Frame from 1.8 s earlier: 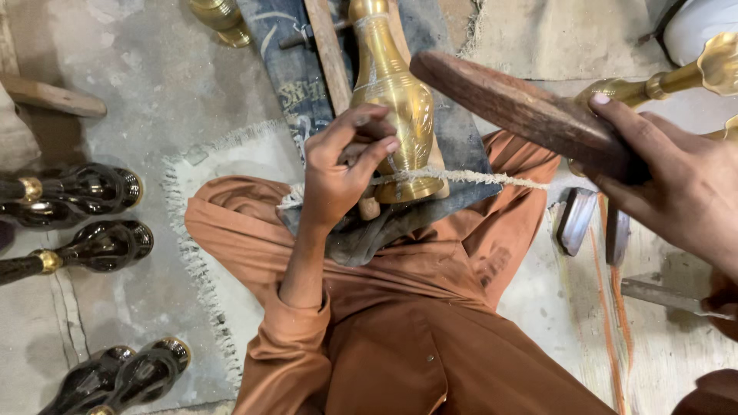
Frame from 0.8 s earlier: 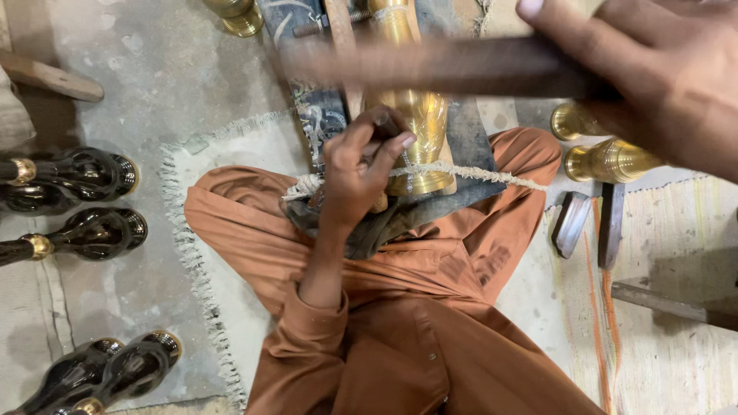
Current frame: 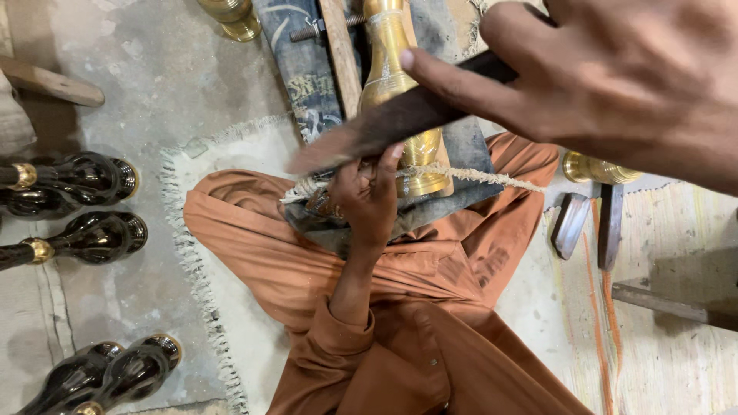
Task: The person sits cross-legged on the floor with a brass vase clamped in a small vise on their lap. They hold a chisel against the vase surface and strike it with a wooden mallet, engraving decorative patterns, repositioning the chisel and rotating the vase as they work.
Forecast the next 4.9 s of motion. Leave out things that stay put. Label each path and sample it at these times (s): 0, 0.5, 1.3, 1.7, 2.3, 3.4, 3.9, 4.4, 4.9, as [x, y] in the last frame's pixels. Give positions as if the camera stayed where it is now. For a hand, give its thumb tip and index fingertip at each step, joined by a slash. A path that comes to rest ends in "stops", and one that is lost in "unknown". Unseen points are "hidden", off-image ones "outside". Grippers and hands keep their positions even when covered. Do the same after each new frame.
dark wooden mallet stick: [415, 111] [382, 125] [458, 103] [459, 50] [422, 98] [449, 108] [407, 123] [451, 108] [507, 149]
small metal chisel: hidden hidden hidden [374, 125] [367, 153] hidden hidden [388, 147] [418, 152]
left hand: [394, 146]/[388, 146] [390, 152]/[382, 152] [383, 148]/[367, 141] [397, 134]/[389, 122] [389, 142]/[379, 138] [399, 149]/[390, 143] [396, 158]/[384, 150] [407, 153]/[394, 149] [427, 159]/[438, 133]
right hand: [516, 58]/[425, 47] [508, 68]/[416, 67] [581, 84]/[509, 35] [590, 70]/[557, 11] [514, 65]/[443, 37] [555, 94]/[492, 43] [544, 93]/[461, 53] [583, 109]/[542, 46] [562, 171]/[586, 127]

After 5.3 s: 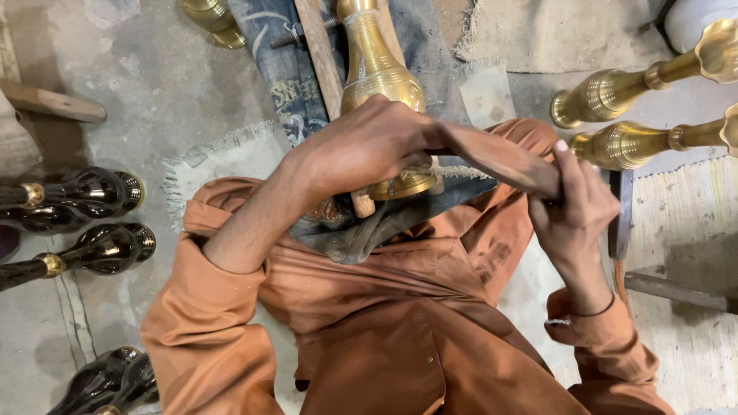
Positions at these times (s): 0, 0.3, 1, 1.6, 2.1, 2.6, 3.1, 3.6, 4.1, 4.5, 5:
dark wooden mallet stick: [502, 160] [581, 167] [532, 102] [430, 82] [397, 94] [424, 96] [450, 99] [531, 108] [508, 163] [536, 150] [630, 110]
small metal chisel: [436, 151] [446, 158] [366, 121] [364, 138] [362, 141] [359, 143] [367, 153] [408, 145] [417, 145] [425, 144] [423, 154]
left hand: [415, 151]/[453, 137] [418, 162]/[450, 158] [384, 138]/[372, 102] [384, 142]/[375, 137] [383, 144]/[378, 139] [386, 145]/[376, 142] [389, 147]/[381, 135] [400, 162]/[410, 146] [421, 166]/[433, 145] [412, 162]/[437, 124] [405, 167]/[432, 143]
right hand: [537, 185]/[558, 152] [531, 182]/[571, 166] [563, 157]/[615, 92] [582, 76]/[539, 14] [529, 86]/[483, 28] unknown

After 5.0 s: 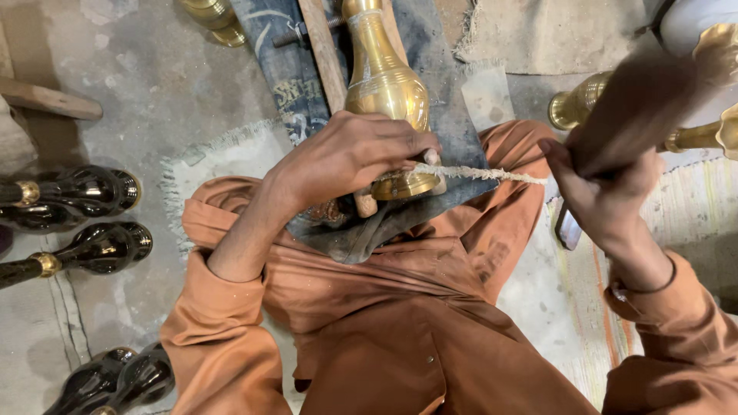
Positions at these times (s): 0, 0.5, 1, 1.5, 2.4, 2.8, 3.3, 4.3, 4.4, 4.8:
dark wooden mallet stick: [628, 113] [524, 100] [430, 114] [408, 109] [564, 155] [530, 130] [430, 83] [488, 91] [514, 100] [513, 72]
small metal chisel: [424, 154] [399, 142] [362, 158] [334, 170] [319, 145] [301, 117] [334, 109] [315, 94] [341, 101] [373, 103]
engraved brass vase: [379, 69] [379, 69] [379, 69] [379, 69] [379, 69] [379, 69] [374, 89] [381, 69] stops
left hand: [406, 167]/[433, 144] [389, 158]/[401, 131] [389, 143]/[386, 133] [350, 152]/[344, 158] outside [269, 156]/[273, 137] [355, 89]/[349, 101] [331, 101]/[327, 86] [352, 116]/[344, 95] [392, 116]/[382, 90]
right hand: [557, 143]/[590, 111] [540, 126]/[550, 69] [544, 83]/[488, 40] [534, 92]/[483, 36] [524, 208]/[543, 200] [493, 194]/[509, 177] [423, 159]/[423, 124] [480, 175]/[489, 139] [511, 181]/[520, 144] [554, 160]/[562, 89]

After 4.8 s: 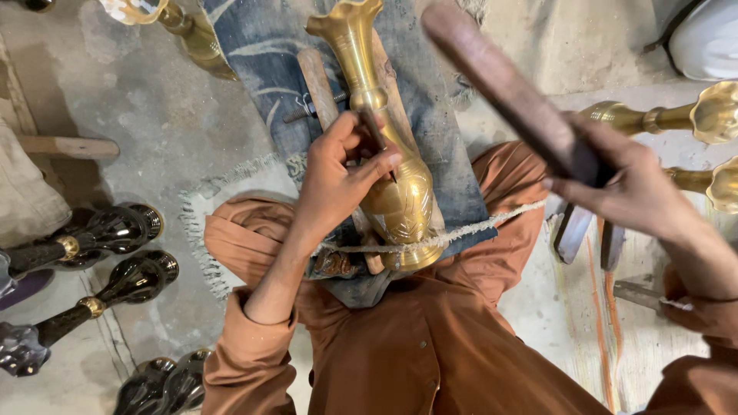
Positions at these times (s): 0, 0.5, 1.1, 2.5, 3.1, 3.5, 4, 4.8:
dark wooden mallet stick: [517, 98] [595, 42] [480, 89] [531, 140] [550, 193] [570, 181] [554, 186] [574, 187]
small metal chisel: [378, 141] [389, 138] [397, 140] [428, 149] [449, 181] [466, 152] [457, 171] [441, 172]
left hand: [397, 154]/[386, 126] [408, 156]/[395, 123] [408, 158]/[406, 126] [429, 178]/[438, 141] [428, 204]/[469, 178] [451, 188]/[481, 154] [434, 194]/[476, 163] [429, 198]/[470, 163]
right hand: [554, 187]/[565, 117] [599, 104]/[614, 1] [575, 120]/[565, 64] [559, 182]/[590, 113] [562, 219]/[613, 189] [560, 224]/[608, 197] [566, 229]/[611, 202] [544, 211]/[585, 187]

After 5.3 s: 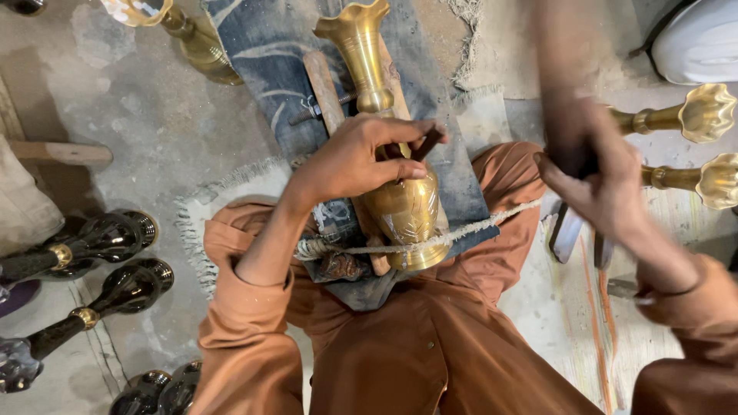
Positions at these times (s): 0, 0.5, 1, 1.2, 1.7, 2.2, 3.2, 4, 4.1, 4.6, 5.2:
dark wooden mallet stick: [565, 81] [432, 84] [375, 39] [385, 58] [385, 31] [435, 80] [340, 36] [450, 56] [424, 101] [405, 83] [430, 120]
small metal chisel: [424, 146] [383, 143] [360, 154] [358, 158] [331, 163] [355, 161] [366, 155] [379, 154] [378, 155] [378, 162] [379, 173]
left hand: [425, 175]/[430, 146] [400, 156]/[378, 119] [384, 161]/[357, 129] [382, 164]/[357, 137] [354, 166]/[322, 141] [373, 168]/[348, 138] [386, 160]/[372, 149] [397, 167]/[381, 143] [398, 165]/[381, 141] [397, 175]/[381, 157] [400, 182]/[385, 174]
right hand: [540, 159]/[574, 100] [536, 98]/[481, 41] [511, 71]/[510, 33] [498, 76]/[454, 27] [536, 70]/[526, 25] [533, 157]/[531, 121] [448, 82]/[435, 44] [500, 100]/[477, 19] [513, 100]/[480, 33] [508, 106]/[488, 34] [526, 136]/[500, 57]

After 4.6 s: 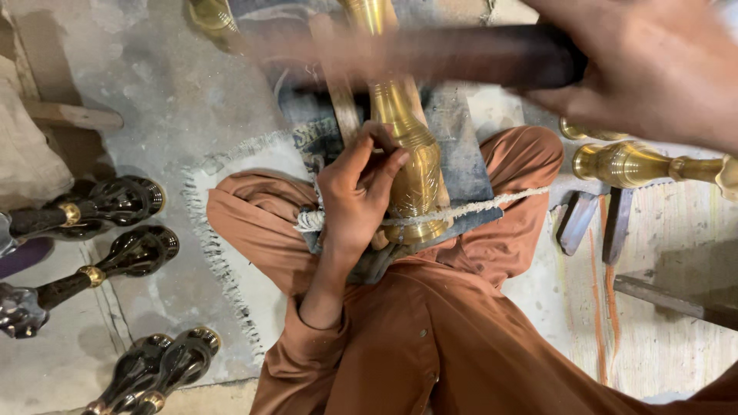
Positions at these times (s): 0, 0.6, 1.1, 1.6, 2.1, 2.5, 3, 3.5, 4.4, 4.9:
dark wooden mallet stick: [415, 54] [439, 95] [470, 50] [475, 47] [427, 133] [425, 137] [428, 134] [517, 125] [524, 62] [445, 39]
small metal chisel: [384, 138] [385, 150] [384, 156] [377, 162] [374, 177] [374, 181] [379, 174] [341, 132] [389, 125] [382, 128]
left hand: [403, 153]/[388, 134] [405, 160]/[391, 151] [398, 164]/[386, 156] [396, 165]/[385, 154] [399, 168]/[387, 163] [396, 168]/[386, 165] [401, 173]/[386, 170] [363, 145]/[342, 112] [404, 142]/[401, 99] [402, 143]/[389, 107]
right hand: [521, 83]/[504, 2] [539, 116]/[515, 29] [534, 125]/[522, 35] [527, 119]/[532, 25] [516, 126]/[478, 57] [522, 110]/[465, 51] [542, 128]/[503, 78] [544, 185]/[564, 131] [591, 110]/[600, 36] [530, 81]/[511, 4]

